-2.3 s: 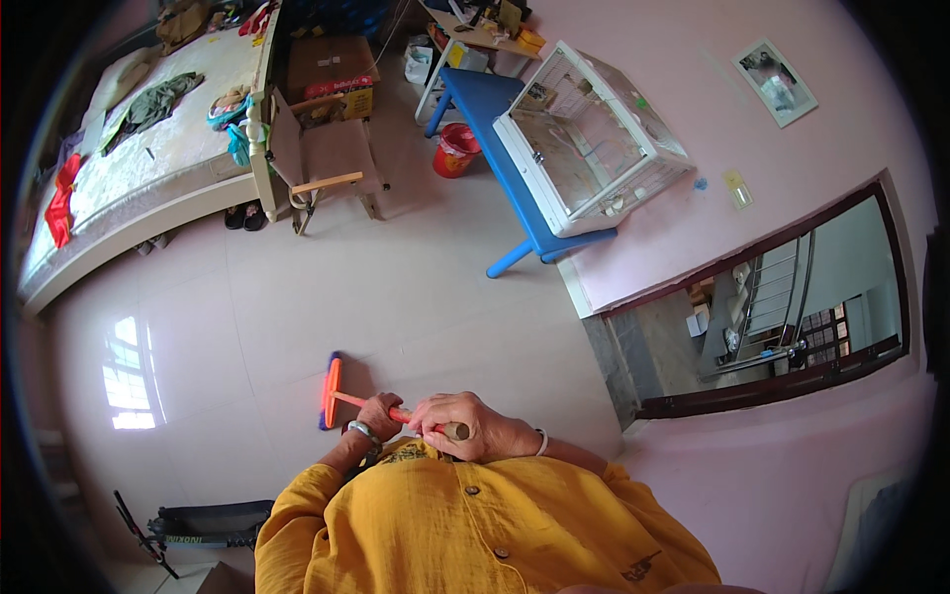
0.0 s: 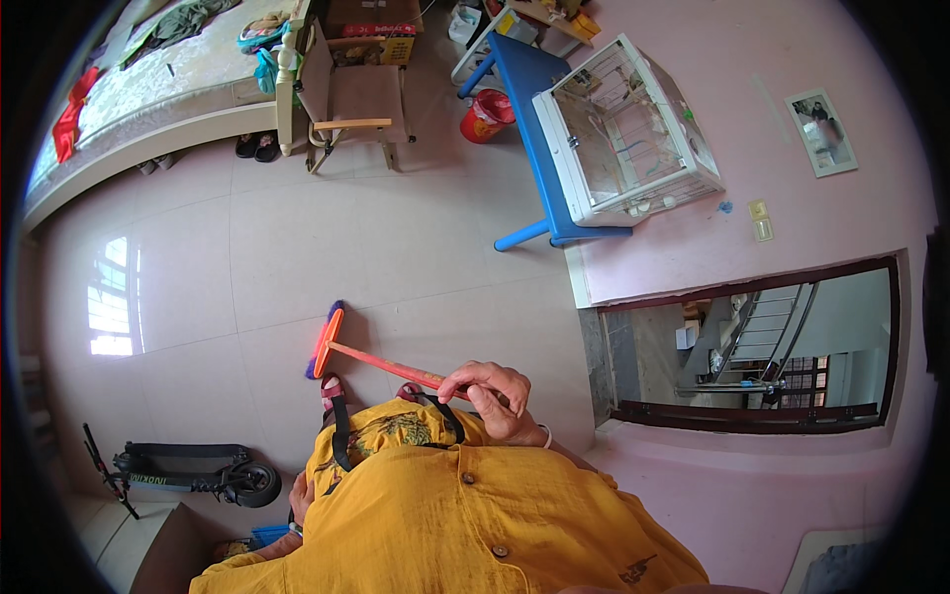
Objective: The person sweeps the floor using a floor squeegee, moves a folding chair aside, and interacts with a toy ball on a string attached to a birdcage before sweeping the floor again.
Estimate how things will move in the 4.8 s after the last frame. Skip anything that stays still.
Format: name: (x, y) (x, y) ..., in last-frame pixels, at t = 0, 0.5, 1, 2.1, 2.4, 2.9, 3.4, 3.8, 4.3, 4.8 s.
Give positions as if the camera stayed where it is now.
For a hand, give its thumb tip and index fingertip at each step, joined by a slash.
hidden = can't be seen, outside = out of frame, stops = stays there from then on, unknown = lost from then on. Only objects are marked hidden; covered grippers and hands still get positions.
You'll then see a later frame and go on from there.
orange and purple floor squeegee: (377, 362) (381, 363) (386, 363) (394, 372) (395, 365) stops

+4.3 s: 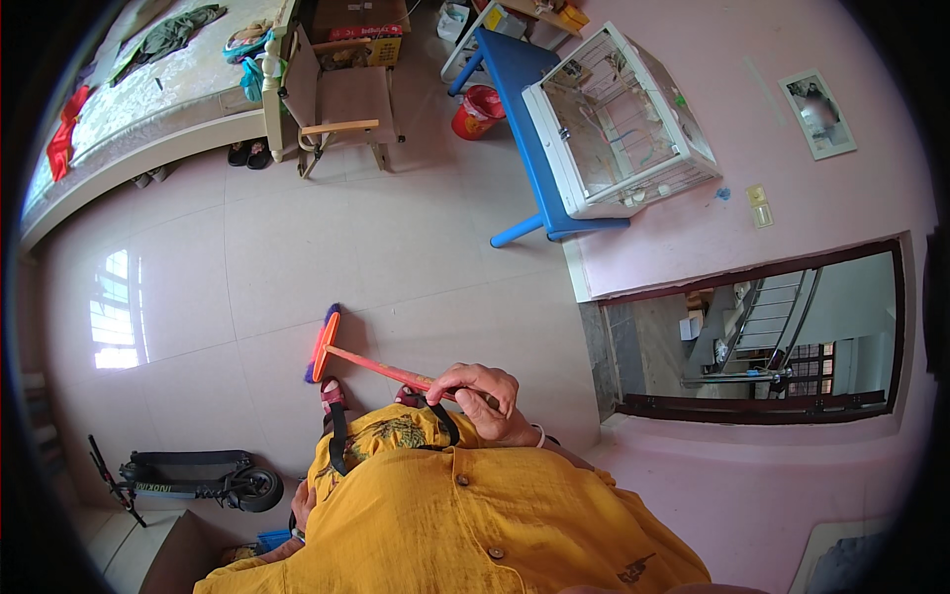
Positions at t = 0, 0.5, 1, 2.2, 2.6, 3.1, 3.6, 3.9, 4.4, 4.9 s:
orange and purple floor squeegee: (374, 367) (374, 366) (373, 368) (358, 363) (400, 369) (405, 373) (340, 359) (327, 356) (321, 364) (265, 352)
left hand: (314, 481)/(315, 472) (313, 481)/(314, 472) (313, 483)/(315, 472) (295, 477)/(298, 466) (296, 476)/(298, 465) (283, 453)/(285, 443) (257, 435)/(261, 427) (250, 433)/(255, 426) (252, 442)/(255, 434) (328, 378)/(318, 342)
right hand: (461, 386)/(445, 387) (461, 386)/(446, 386) (462, 388)/(446, 387) (438, 384)/(425, 383) (466, 389)/(456, 387) (472, 388)/(463, 384) (403, 371)/(390, 364) (387, 361)/(374, 355) (369, 370)/(359, 365) (309, 367)/(303, 364)

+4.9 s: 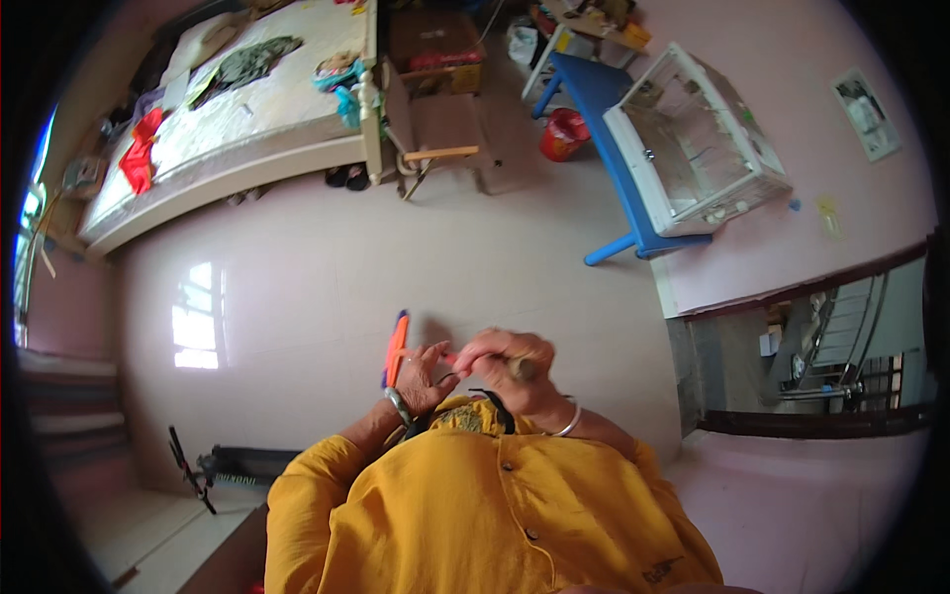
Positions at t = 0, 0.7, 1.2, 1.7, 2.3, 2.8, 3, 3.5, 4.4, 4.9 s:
orange and purple floor squeegee: (407, 353) (317, 364) (420, 345) (351, 314) (414, 342) (431, 351) (439, 355) (448, 357) (446, 352) (446, 348)
left hand: (453, 380)/(443, 349) (398, 351)/(395, 337) (476, 362)/(473, 353) (410, 334)/(406, 314) (466, 357)/(460, 350) (528, 401)/(549, 359) (547, 421)/(557, 392) (554, 423)/(560, 406) (551, 419)/(560, 402) (550, 415)/(557, 401)
right hand: (475, 359)/(468, 357) (420, 361)/(415, 356) (473, 364)/(468, 367) (435, 352)/(436, 356) (466, 360)/(472, 359) (496, 380)/(487, 367) (504, 411)/(494, 377) (522, 398)/(503, 374) (521, 392)/(505, 366) (521, 386)/(503, 364)

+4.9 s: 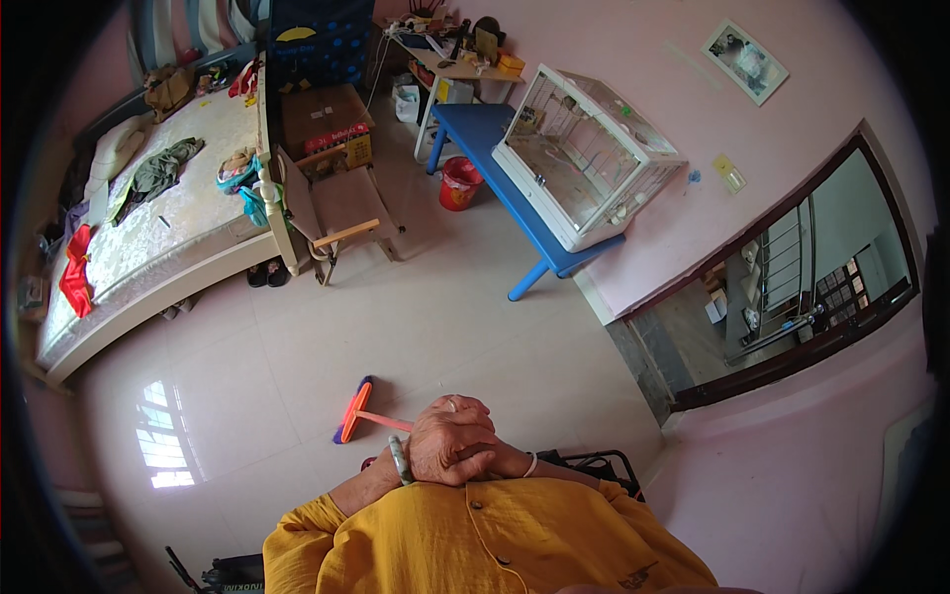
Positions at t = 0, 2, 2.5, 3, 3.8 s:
right hand: (460, 434)/(440, 419) (457, 450)/(443, 419) stops

